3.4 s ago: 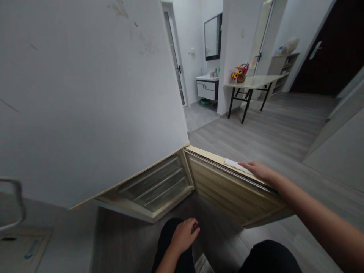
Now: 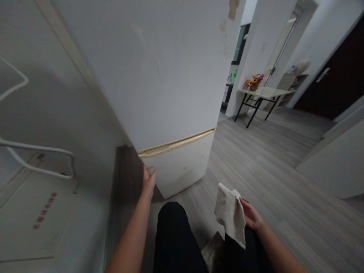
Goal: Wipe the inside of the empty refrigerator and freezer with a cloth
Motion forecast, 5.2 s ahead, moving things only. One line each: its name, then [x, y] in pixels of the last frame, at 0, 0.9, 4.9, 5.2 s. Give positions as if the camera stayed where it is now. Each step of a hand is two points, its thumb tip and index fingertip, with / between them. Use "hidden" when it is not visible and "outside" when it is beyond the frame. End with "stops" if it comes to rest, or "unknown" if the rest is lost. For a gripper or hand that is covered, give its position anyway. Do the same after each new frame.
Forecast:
white cloth: [230, 212] [230, 199] stops
left hand: [157, 171]/[146, 166] [148, 230]/[147, 225] unknown
right hand: [237, 200]/[231, 202] [234, 187]/[230, 188] stops

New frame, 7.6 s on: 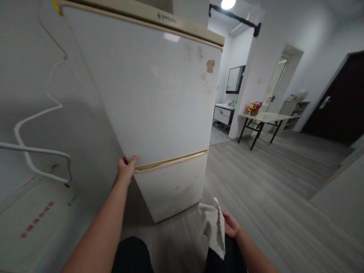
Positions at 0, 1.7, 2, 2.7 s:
white cloth: [214, 227] [220, 233] stops
large white refrigerator door: [156, 99] [267, 126] stops
left hand: [136, 156]/[131, 157] [183, 191]/[178, 180] unknown
right hand: [217, 212]/[210, 215] [225, 218]/[220, 219] [224, 217]/[218, 218] [228, 218]/[222, 219]

